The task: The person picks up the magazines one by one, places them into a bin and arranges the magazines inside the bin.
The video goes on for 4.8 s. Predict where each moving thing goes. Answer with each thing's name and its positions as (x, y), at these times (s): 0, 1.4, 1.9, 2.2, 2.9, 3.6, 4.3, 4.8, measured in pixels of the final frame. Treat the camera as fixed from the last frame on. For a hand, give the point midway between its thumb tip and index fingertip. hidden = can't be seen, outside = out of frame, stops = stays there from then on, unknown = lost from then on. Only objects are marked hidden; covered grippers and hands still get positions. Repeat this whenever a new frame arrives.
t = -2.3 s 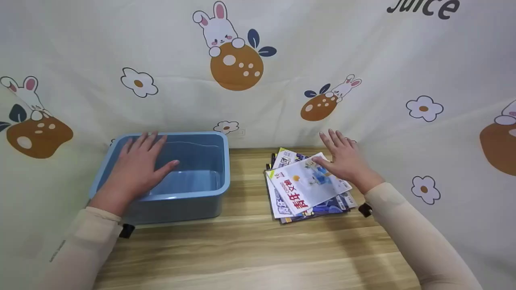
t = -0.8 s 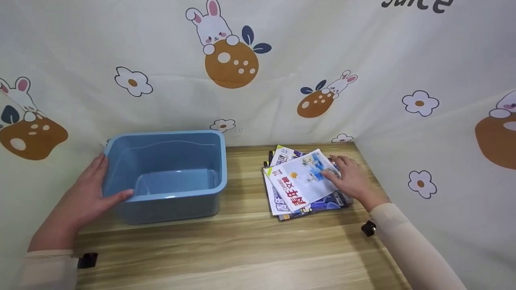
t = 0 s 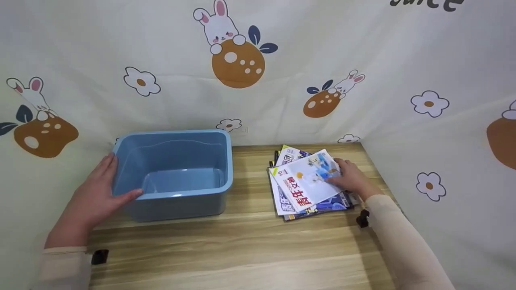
white magazine with red title: (309, 180) (316, 176) (315, 170) (314, 166) (298, 154) (279, 144) (249, 145) (231, 147)
right hand: (327, 170) (329, 168) (333, 162) (334, 159) (322, 147) (306, 136) (277, 134) (259, 134)

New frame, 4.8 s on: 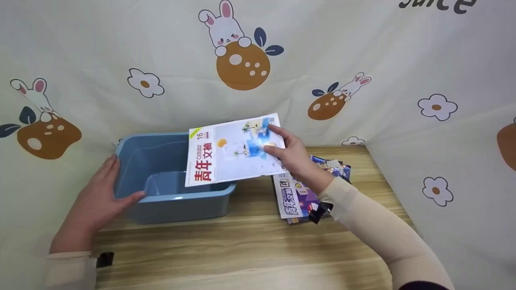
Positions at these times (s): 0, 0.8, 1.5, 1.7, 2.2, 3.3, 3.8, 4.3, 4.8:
white magazine with red title: (235, 150) (209, 153) (190, 158) (188, 160) (186, 165) (177, 168) (188, 182) stops
right hand: (263, 137) (237, 137) (218, 143) (214, 144) (204, 145) (190, 148) (190, 151) (215, 151) (264, 169)

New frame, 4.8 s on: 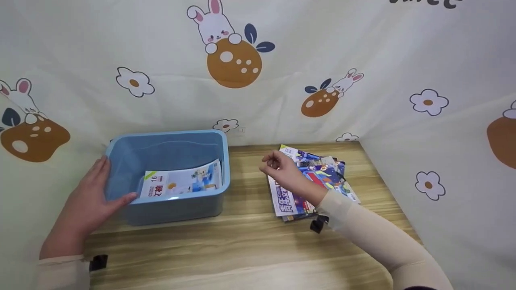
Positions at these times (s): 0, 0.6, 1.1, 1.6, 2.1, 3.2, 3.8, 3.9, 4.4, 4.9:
purple illustrated magazine: (313, 180) (313, 180) (313, 180) (309, 190) (307, 189) (311, 184) (308, 176) (308, 173) (303, 159) (287, 144)
right hand: (258, 167) (290, 182) (321, 182) (326, 185) (325, 186) (326, 181) (328, 173) (328, 171) (327, 161) (318, 150)

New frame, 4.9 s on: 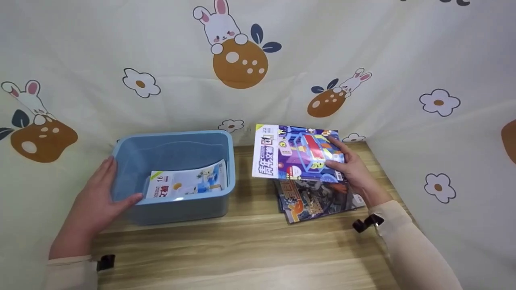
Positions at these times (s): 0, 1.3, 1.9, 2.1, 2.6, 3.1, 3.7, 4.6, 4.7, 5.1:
purple illustrated magazine: (297, 154) (253, 148) (228, 155) (221, 157) (210, 157) (196, 160) (184, 162) (174, 166) (172, 166) (174, 171)
right hand: (324, 151) (282, 139) (255, 143) (248, 143) (234, 144) (218, 147) (204, 148) (190, 149) (189, 149) (186, 149)

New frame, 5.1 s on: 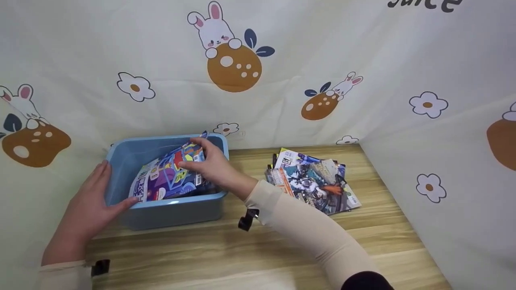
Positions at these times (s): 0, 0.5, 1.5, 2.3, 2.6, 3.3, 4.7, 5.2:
purple illustrated magazine: (169, 175) (182, 184) stops
robot-cover magazine with orange title: (311, 188) (311, 188) (311, 188) (311, 188) (314, 188) (317, 187) (316, 179) (309, 170)
right hand: (181, 152) (187, 149) (295, 174) (330, 181) (330, 180) (327, 184) (330, 178) (325, 171)

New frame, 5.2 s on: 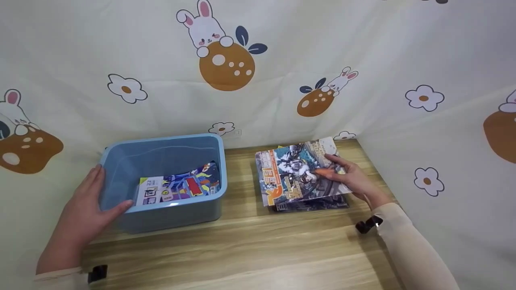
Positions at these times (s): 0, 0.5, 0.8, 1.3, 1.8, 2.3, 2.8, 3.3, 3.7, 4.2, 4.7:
robot-cover magazine with orange title: (302, 172) (293, 163) (286, 158) (269, 151) (251, 149) (230, 153) (214, 156) (202, 158) (190, 161) (178, 161) (170, 164)
right hand: (322, 168) (316, 161) (312, 157) (296, 150) (278, 146) (258, 147) (242, 148) (228, 150) (217, 153) (203, 152) (190, 155)

